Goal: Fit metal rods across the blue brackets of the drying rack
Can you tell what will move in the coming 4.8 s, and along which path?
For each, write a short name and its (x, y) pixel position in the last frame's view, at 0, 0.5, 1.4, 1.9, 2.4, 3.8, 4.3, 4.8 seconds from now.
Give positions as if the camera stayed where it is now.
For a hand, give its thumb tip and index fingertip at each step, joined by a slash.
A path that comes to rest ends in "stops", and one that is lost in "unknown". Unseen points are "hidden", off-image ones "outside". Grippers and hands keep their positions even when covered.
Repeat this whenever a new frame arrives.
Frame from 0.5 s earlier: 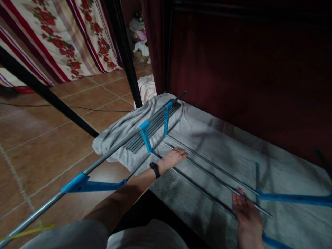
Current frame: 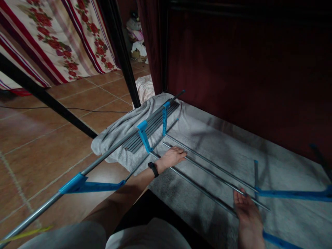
loose silver metal rod: (211, 173) (210, 172) (199, 160) (201, 159) (200, 160) (203, 158) (201, 150) (200, 150)
left hand: (186, 160)/(184, 159) (184, 158)/(183, 158) (174, 146)/(175, 145) unknown

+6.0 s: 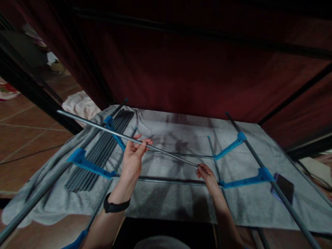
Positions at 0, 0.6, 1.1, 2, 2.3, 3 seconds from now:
loose silver metal rod: (145, 145) (144, 144) (146, 142) (155, 116) (184, 117) (168, 156)
left hand: (149, 142)/(141, 137) (155, 144)/(148, 139) (163, 147)/(156, 142) (165, 148)/(160, 137) (165, 149)/(166, 138) (151, 162)/(165, 153)
right hand: (200, 166)/(198, 169) (200, 166)/(198, 171) (196, 170)/(198, 171) (197, 169)/(195, 169) (197, 168)/(195, 169) (202, 165)/(202, 163)

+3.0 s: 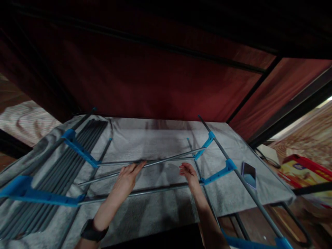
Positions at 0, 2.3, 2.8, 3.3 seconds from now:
loose silver metal rod: (148, 165) (165, 172) (166, 171) (161, 171)
left hand: (130, 175)/(145, 163) (136, 177)/(139, 178) (132, 176)/(137, 175) (109, 180)/(115, 176)

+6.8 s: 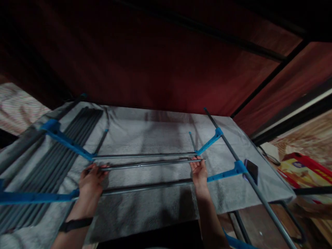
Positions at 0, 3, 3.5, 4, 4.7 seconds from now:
loose silver metal rod: (150, 164) (165, 169) (167, 167) (162, 167) (151, 168)
left hand: (102, 167)/(95, 167) (142, 177)/(139, 176) (140, 176)/(138, 174) (138, 174)/(136, 175) (136, 172)/(136, 173)

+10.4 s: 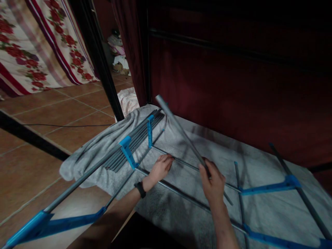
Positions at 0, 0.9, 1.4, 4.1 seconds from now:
loose silver metal rod: (193, 147) (178, 170) (177, 167) (191, 176)
left hand: (170, 163)/(175, 162) (158, 158)/(159, 157) (155, 156)/(156, 154) (152, 152)/(149, 151)
right hand: (200, 167)/(199, 162) (199, 183)/(193, 176) (233, 194)/(233, 194) unknown

